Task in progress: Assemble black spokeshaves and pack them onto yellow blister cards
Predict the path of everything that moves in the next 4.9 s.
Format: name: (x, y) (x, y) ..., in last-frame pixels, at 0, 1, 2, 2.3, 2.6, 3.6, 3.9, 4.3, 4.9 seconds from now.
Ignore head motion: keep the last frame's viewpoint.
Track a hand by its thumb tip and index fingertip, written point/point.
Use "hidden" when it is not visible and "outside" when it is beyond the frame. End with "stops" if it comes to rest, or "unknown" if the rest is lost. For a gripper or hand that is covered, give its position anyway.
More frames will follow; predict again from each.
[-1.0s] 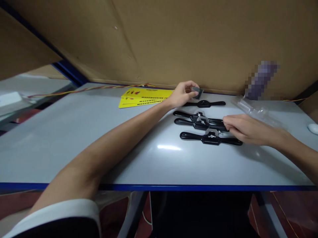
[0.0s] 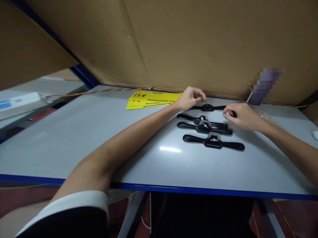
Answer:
black blade cap: (230, 113) (224, 101) (205, 104) (208, 103) (207, 106) (209, 109) stops
small silver screw: (225, 122) (225, 122) (225, 122) (218, 118) (213, 108) (213, 109) (211, 111) (211, 112) (212, 102)
left hand: (203, 100)/(205, 101) (205, 106)/(207, 100) (205, 101)/(203, 104) (206, 98)/(204, 101) (206, 99)/(207, 95) (209, 114)/(210, 105) stops
right hand: (225, 116)/(225, 118) (224, 97)/(219, 96) (214, 115)/(211, 113) (216, 121)/(218, 120) (213, 107)/(216, 107) (209, 111)/(212, 109) (208, 112)/(211, 111) (212, 112)/(210, 113) (211, 107)/(211, 103)

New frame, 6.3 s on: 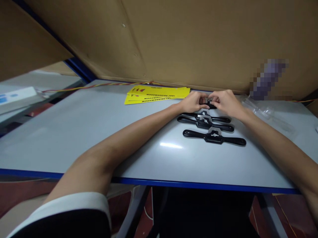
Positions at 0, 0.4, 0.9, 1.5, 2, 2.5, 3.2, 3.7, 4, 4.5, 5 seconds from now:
right hand: (212, 103)/(206, 101) (213, 103)/(206, 102) (212, 105)/(206, 104) (212, 103)/(211, 105) (211, 100)/(210, 101) (210, 104)/(211, 107) (213, 102)/(213, 107) (209, 104)/(208, 102) (211, 100)/(211, 106) (213, 105)/(213, 101) (210, 101)/(212, 104)

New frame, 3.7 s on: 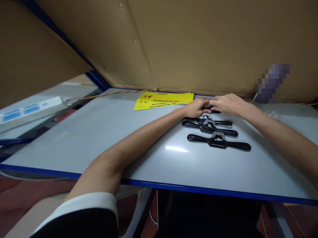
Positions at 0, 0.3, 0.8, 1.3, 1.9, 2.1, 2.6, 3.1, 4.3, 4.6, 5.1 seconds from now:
black spokeshave: (213, 109) (212, 108) (214, 108) (209, 107) (212, 107) (212, 108) (219, 106) (210, 93) (218, 107) (213, 105) (213, 106)
clear plastic blister: (270, 118) (270, 118) (270, 118) (270, 118) (270, 118) (273, 121) (245, 84) (210, 88) (219, 106) (213, 103) (213, 106)
yellow backing card: (160, 104) (160, 104) (160, 104) (160, 104) (160, 104) (160, 104) (160, 104) (160, 104) (158, 95) (148, 94) (147, 95)
left hand: (210, 112)/(208, 110) (211, 112)/(213, 106) (211, 112)/(213, 107) (210, 111)/(212, 103) (204, 109)/(205, 100) (198, 110)/(197, 107) (205, 104)/(204, 106) (197, 84)/(194, 81) (165, 98)/(169, 91) (165, 88)/(164, 82) (165, 86)/(160, 85)
right hand: (212, 108)/(211, 106) (214, 104)/(214, 110) (216, 109)/(216, 105) (213, 105)/(215, 108) (248, 100)/(252, 104) (265, 118)/(274, 116) (238, 96)/(240, 86) (219, 105)/(217, 98) (228, 107)/(223, 104) (224, 104)/(219, 98) (216, 104)/(218, 105)

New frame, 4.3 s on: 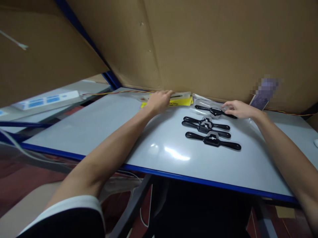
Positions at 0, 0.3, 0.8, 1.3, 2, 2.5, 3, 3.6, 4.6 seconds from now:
black spokeshave: (216, 112) (211, 110) (211, 111) (212, 110) (212, 111) (212, 111) (213, 111) (211, 111) (224, 113)
clear plastic blister: (215, 109) (210, 107) (210, 109) (211, 109) (211, 109) (211, 109) (211, 109) (210, 108) (226, 113)
yellow backing card: (163, 97) (155, 95) (154, 95) (159, 100) (165, 102) (163, 104) (160, 104) (172, 104) (198, 109)
left hand: (169, 99)/(173, 94) (170, 91)/(169, 86) (170, 89)/(166, 88) (179, 101)/(172, 96) (182, 103)/(175, 97) (183, 103)/(175, 101) (183, 102)/(173, 102) (191, 105)/(182, 102) (212, 113)/(220, 103)
right hand: (224, 112)/(220, 109) (222, 109)/(217, 104) (214, 109)/(216, 110) (217, 107)/(216, 110) (217, 107)/(216, 109) (218, 106)/(218, 109) (219, 106)/(218, 110) (216, 105)/(215, 108) (227, 108)/(224, 109)

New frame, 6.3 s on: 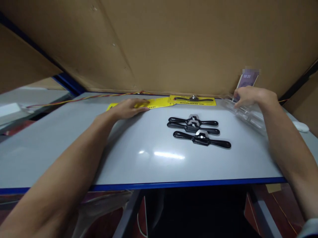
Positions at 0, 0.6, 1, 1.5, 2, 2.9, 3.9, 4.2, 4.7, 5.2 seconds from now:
black spokeshave: (193, 121) (193, 121) (194, 122) (195, 109) (202, 111) (201, 106) (201, 107) (201, 107) (196, 109) (191, 108)
clear plastic blister: (241, 111) (193, 117) (191, 116) (194, 108) (201, 109) (200, 107) (199, 106) (199, 107) (196, 110) (191, 109)
yellow backing card: (137, 105) (119, 96) (124, 99) (134, 100) (143, 107) (141, 106) (137, 108) (141, 108) (155, 111) (149, 115)
left hand: (151, 108)/(150, 103) (129, 92)/(131, 93) (137, 90)/(140, 90) (151, 95)/(147, 90) (166, 104)/(159, 101) (161, 102)/(154, 100) (157, 104)/(153, 102) (161, 107)/(157, 103) (171, 108)/(164, 107) (172, 113)/(155, 112)
right hand: (228, 104)/(235, 100) (208, 125)/(196, 111) (207, 124)/(195, 110) (207, 113)/(194, 106) (213, 112)/(208, 112) (214, 108)/(209, 108) (214, 106)/(208, 106) (214, 105)/(208, 106) (208, 107)/(201, 105) (210, 105)/(207, 104)

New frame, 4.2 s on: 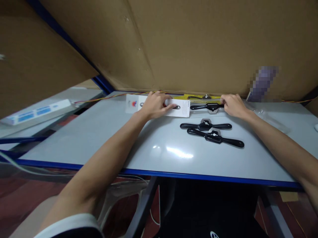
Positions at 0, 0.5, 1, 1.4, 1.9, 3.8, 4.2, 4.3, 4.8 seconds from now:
black spokeshave: (212, 106) (207, 108) (203, 107) (201, 107) (201, 107) hidden (205, 108) stops
clear plastic blister: (211, 106) (207, 109) (203, 108) (202, 107) (202, 107) hidden (205, 108) stops
yellow backing card: (158, 106) (170, 109) (166, 112) (171, 111) (169, 108) (205, 100) (204, 109) stops
yellow backing card: (143, 104) (143, 104) (143, 104) (143, 104) (143, 104) (143, 104) (143, 104) (157, 102) (151, 103)
left hand: (176, 105)/(171, 101) (184, 106)/(178, 105) (185, 111)/(170, 110) (188, 110)/(176, 107) (194, 110)/(190, 102) (166, 92)/(163, 93) (170, 104)/(168, 98) (169, 104)/(167, 98) (162, 106)/(155, 99)
right hand: (226, 105)/(220, 105) (219, 106)/(213, 104) (222, 104)/(219, 103) (217, 105)/(212, 103) (216, 107)/(210, 105) (228, 104)/(219, 98) (227, 108)/(229, 105) (235, 106)/(241, 103) (234, 109)/(237, 101)

